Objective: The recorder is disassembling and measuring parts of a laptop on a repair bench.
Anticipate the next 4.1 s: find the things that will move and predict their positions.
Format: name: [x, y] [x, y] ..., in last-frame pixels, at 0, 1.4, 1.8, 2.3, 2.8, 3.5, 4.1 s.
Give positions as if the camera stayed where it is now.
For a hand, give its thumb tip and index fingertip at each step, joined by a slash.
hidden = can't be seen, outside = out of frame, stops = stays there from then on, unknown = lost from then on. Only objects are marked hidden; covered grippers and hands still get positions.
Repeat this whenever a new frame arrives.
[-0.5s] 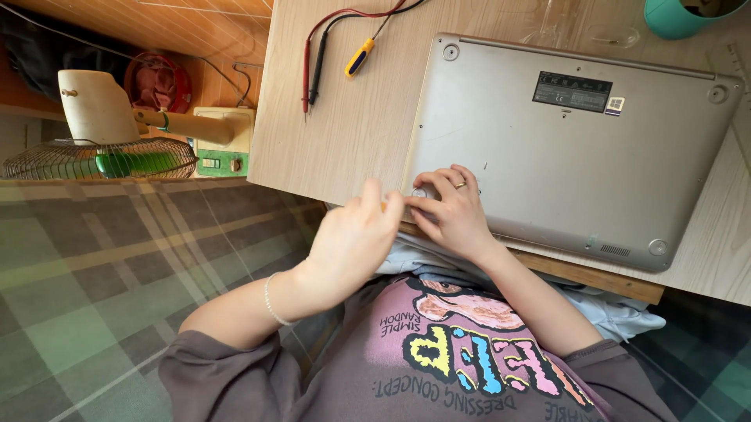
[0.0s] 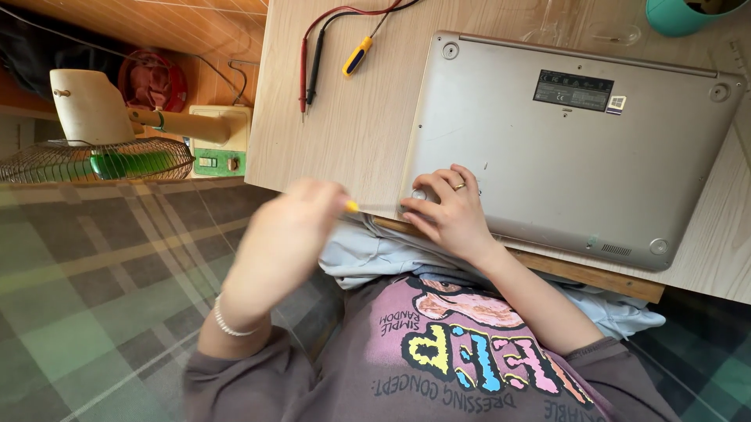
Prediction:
silver laptop: [569, 148] [569, 148] [569, 148] [569, 148] [560, 162] [535, 159] [564, 145]
screwdriver with yellow and red handle: [353, 207] [359, 109] [362, 109] [345, 117] [391, 157] [475, 113] [600, 85]
left hand: [341, 213]/[340, 205] [337, 110]/[349, 113] [340, 110]/[353, 113] [352, 114]/[351, 121] [409, 161]/[400, 144] [483, 126]/[476, 103] [598, 93]/[600, 81]
right hand: [409, 214]/[406, 204] [486, 149]/[489, 141] [636, 18]/[644, 21] [734, 117]/outside [668, 178]/[695, 159] [711, 102]/[706, 86] [694, 103]/[672, 106]

